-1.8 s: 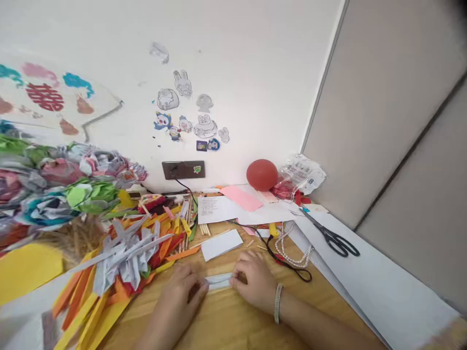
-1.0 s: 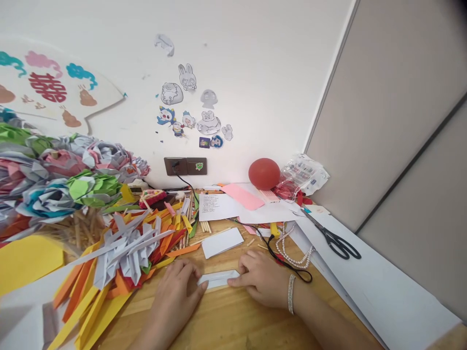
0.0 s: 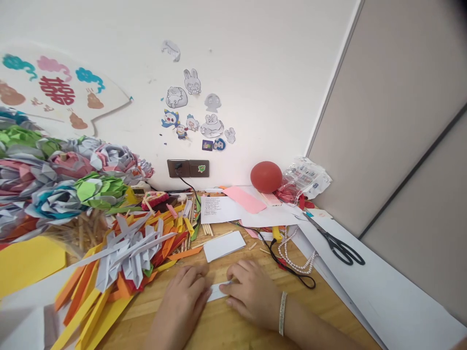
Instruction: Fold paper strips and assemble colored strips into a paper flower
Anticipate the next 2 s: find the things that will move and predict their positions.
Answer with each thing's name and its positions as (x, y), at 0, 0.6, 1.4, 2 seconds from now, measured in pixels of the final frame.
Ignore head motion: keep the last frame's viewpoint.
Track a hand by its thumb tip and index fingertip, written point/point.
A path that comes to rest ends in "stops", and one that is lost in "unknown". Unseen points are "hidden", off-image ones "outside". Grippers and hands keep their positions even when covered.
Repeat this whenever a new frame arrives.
folded white paper strip: (218, 291) (219, 294) (220, 297) (230, 292)
left hand: (209, 288)/(212, 289) (216, 295)/(216, 298) (219, 296)/(219, 303) (216, 300)/(223, 298)
right hand: (227, 303)/(222, 293) (228, 290)/(226, 291) (227, 297)/(226, 294) (236, 290)/(226, 294)

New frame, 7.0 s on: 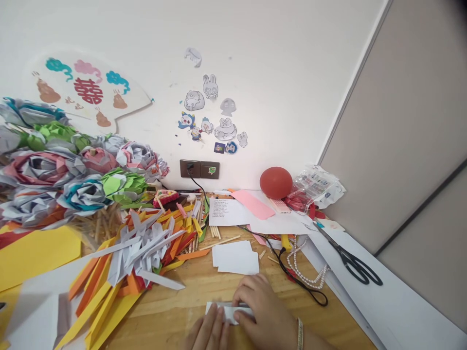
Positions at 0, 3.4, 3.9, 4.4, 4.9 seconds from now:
small white paper sheet: (229, 313) (222, 320) (225, 317) stops
right hand: (238, 316)/(235, 310) outside/(231, 340) outside/(234, 335) (225, 341)/(230, 327) (228, 336)/(232, 327)

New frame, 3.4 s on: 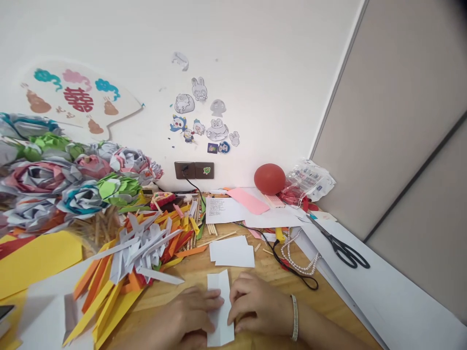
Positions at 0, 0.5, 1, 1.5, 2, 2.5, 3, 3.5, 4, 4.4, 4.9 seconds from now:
small white paper sheet: (220, 308) (222, 306) (221, 303) (222, 303) (222, 303) (223, 303) (221, 298) (214, 304) (224, 293) stops
left hand: (208, 337)/(216, 338) (220, 336)/(218, 338) (221, 319)/(218, 325) (222, 317)/(220, 321) (220, 319)/(219, 320) (222, 321)/(219, 321) (216, 300)/(209, 305) (209, 293)/(215, 281) (209, 295)/(216, 304) (214, 312)/(216, 325) (220, 305)/(218, 314)
right hand: (231, 339)/(229, 325) (229, 338)/(231, 321) (223, 326)/(228, 314) (226, 322)/(230, 314) (224, 349)/(230, 314) (227, 323)/(229, 313) (221, 343)/(224, 299) (229, 309)/(227, 297) (232, 301)/(231, 309) (230, 318)/(232, 312) (226, 312)/(230, 305)

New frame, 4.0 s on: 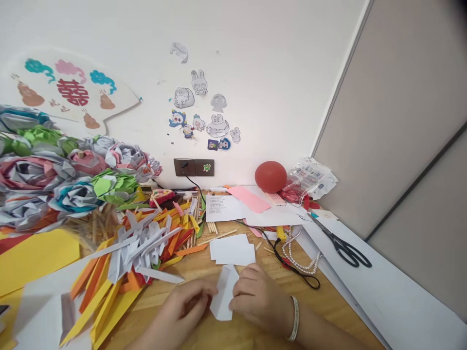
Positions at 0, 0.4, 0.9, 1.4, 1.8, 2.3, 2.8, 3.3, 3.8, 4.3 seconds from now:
small white paper sheet: (225, 293) (224, 294) (224, 292) (224, 292) (224, 292) (226, 292) (217, 286) (215, 283) (222, 283) (222, 284)
left hand: (210, 295)/(217, 303) (215, 312)/(217, 325) (221, 304)/(219, 313) (224, 299)/(217, 311) (222, 297)/(216, 307) (223, 299)/(216, 307) (216, 292)/(205, 299) (215, 290)/(204, 298) (204, 282)/(212, 274) (208, 291)/(203, 302)
right hand: (233, 300)/(233, 308) (232, 317)/(234, 312) (227, 311)/(231, 304) (226, 312)/(230, 303) (224, 318)/(231, 298) (235, 300)/(238, 292) (230, 314)/(238, 288) (224, 324)/(218, 322) (238, 309)/(235, 310) (240, 288)/(240, 291)

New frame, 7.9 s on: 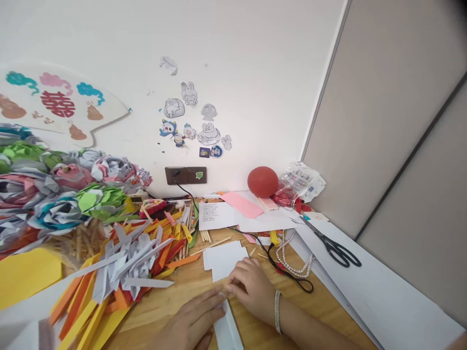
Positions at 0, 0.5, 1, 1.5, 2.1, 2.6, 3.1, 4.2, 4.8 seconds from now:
small white paper sheet: (227, 326) (222, 302) (220, 296) (217, 296) (217, 296) (215, 296) (217, 295) (218, 298) (220, 306)
right hand: (227, 288)/(231, 287) (231, 318)/(233, 292) (236, 293)/(240, 287) (232, 300)/(235, 299) (230, 292)/(235, 295) (224, 304)/(216, 304) (243, 293)/(232, 299) (226, 300)/(226, 294) (229, 305)/(224, 304)

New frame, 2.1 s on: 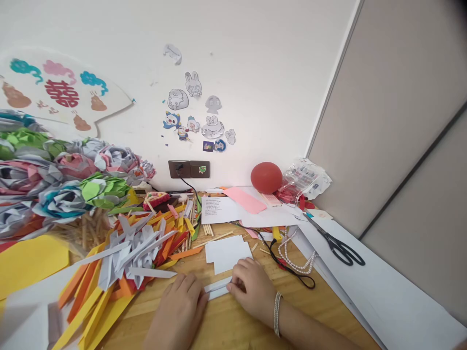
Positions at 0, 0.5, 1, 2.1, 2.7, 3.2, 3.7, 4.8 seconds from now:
small white paper sheet: (218, 288) (216, 288) (219, 287) (219, 290) (222, 298) (222, 301) (221, 304) (216, 290)
left hand: (204, 290)/(203, 299) (201, 291)/(198, 299) (200, 291)/(198, 299) (211, 298)/(213, 297) (211, 300)/(211, 320) (217, 302)/(212, 322) (220, 302)/(219, 321) (212, 299)/(212, 272)
right hand: (231, 285)/(236, 288) (225, 296)/(218, 296) (245, 287)/(233, 292) (228, 293)/(228, 287) (231, 297)/(226, 296) (229, 298)/(226, 300) (228, 300)/(223, 301) (221, 294)/(219, 277)

